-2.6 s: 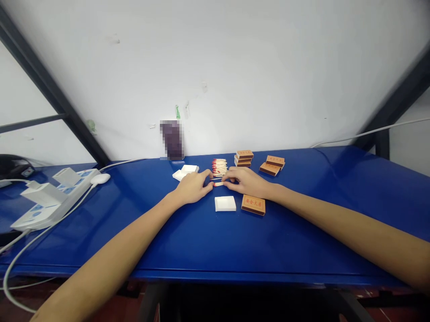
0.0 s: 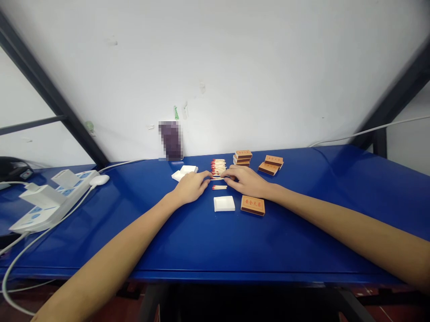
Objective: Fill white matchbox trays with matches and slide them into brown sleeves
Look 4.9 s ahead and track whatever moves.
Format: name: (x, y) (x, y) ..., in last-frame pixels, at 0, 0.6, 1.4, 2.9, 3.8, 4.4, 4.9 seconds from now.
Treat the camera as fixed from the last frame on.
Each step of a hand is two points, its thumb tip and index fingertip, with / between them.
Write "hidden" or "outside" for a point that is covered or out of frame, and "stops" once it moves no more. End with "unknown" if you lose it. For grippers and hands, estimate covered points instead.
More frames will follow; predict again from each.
left hand: (208, 180)/(212, 177) (207, 179)/(212, 176) (209, 180)/(212, 177) (207, 180)/(211, 177) (208, 181)/(213, 178) (211, 186)/(214, 188) (207, 182)/(213, 170)
right hand: (227, 179)/(220, 179) (229, 176)/(224, 178) (229, 178)/(222, 178) (229, 179)/(222, 181) (228, 179)/(219, 181) (228, 184)/(223, 188) (229, 179)/(222, 176)

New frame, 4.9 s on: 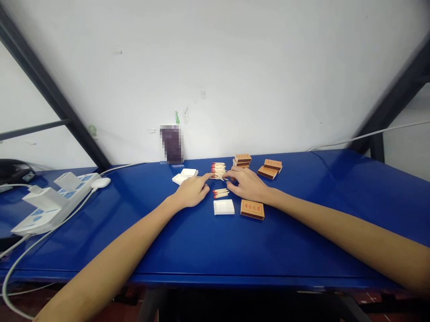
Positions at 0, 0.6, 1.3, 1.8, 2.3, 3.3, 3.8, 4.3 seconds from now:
left hand: (207, 185)/(214, 174) (207, 185)/(215, 177) (207, 186)/(214, 179) (208, 186)/(215, 180) (209, 186)/(215, 180) (210, 186)/(216, 183) stops

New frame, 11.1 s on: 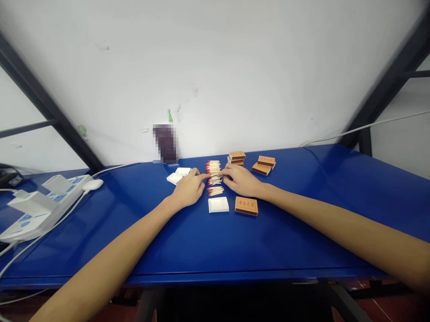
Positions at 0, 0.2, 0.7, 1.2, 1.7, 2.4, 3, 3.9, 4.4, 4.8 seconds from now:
left hand: (202, 181)/(210, 175) (202, 182)/(210, 176) (205, 182)/(210, 177) (206, 182)/(211, 184) (204, 182)/(207, 176) stops
right hand: (225, 177)/(217, 178) (224, 177)/(217, 178) (224, 178)/(218, 180) (224, 181)/(219, 187) (223, 177)/(217, 177) stops

